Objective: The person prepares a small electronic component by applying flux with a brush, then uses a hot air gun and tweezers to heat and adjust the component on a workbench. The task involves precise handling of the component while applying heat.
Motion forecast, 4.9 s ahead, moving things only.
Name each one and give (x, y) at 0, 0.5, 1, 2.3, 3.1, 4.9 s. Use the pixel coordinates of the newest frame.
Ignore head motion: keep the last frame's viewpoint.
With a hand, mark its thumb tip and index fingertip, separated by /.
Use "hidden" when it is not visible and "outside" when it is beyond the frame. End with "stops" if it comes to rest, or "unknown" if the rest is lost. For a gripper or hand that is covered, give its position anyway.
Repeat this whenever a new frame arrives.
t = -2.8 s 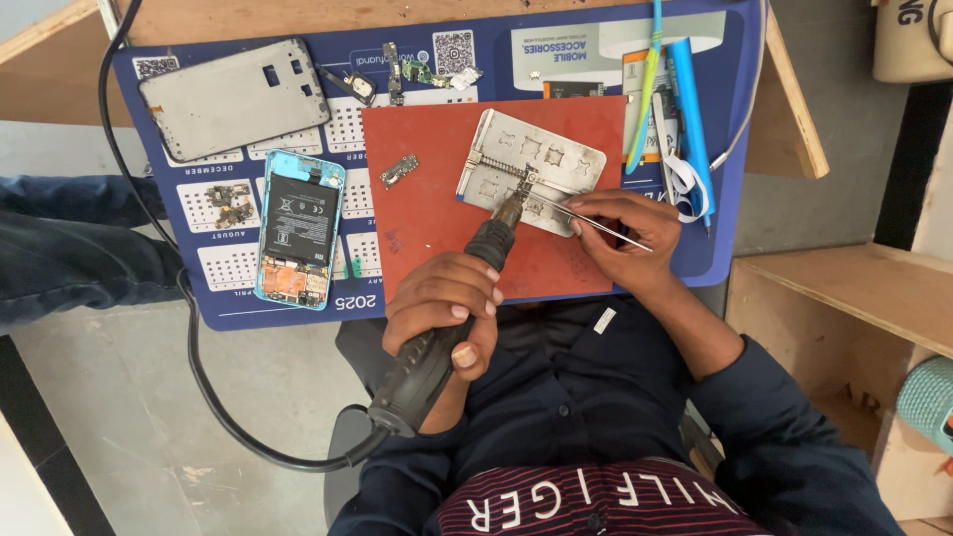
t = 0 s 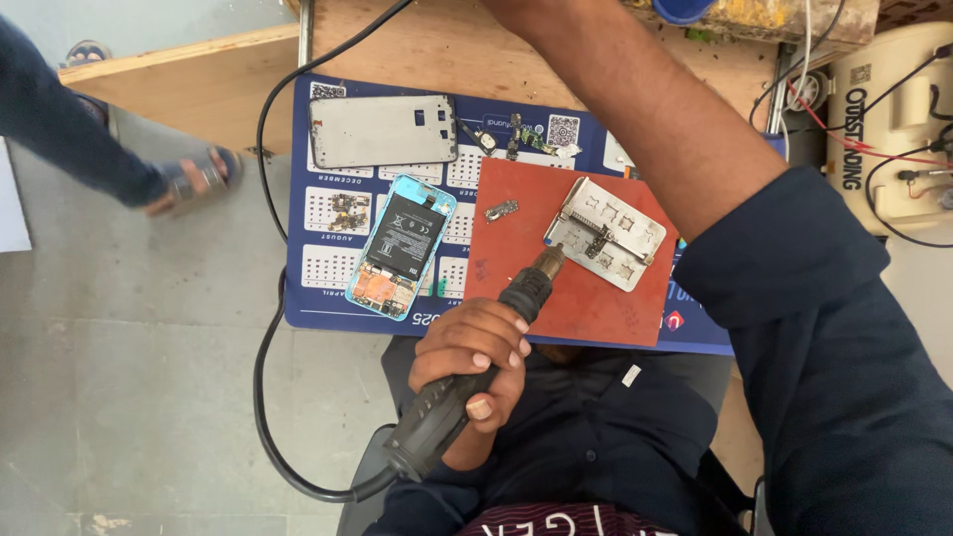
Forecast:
black hot air gun: (475, 366) (473, 365) (481, 362) (552, 330) (554, 328) (555, 322)
metal tweezers: hidden hidden (790, 92) (649, 291) (637, 291) (631, 288)
left hand: (482, 406)/(475, 359) (481, 405)/(474, 359) (490, 402)/(479, 354) (568, 377)/(543, 338) stops

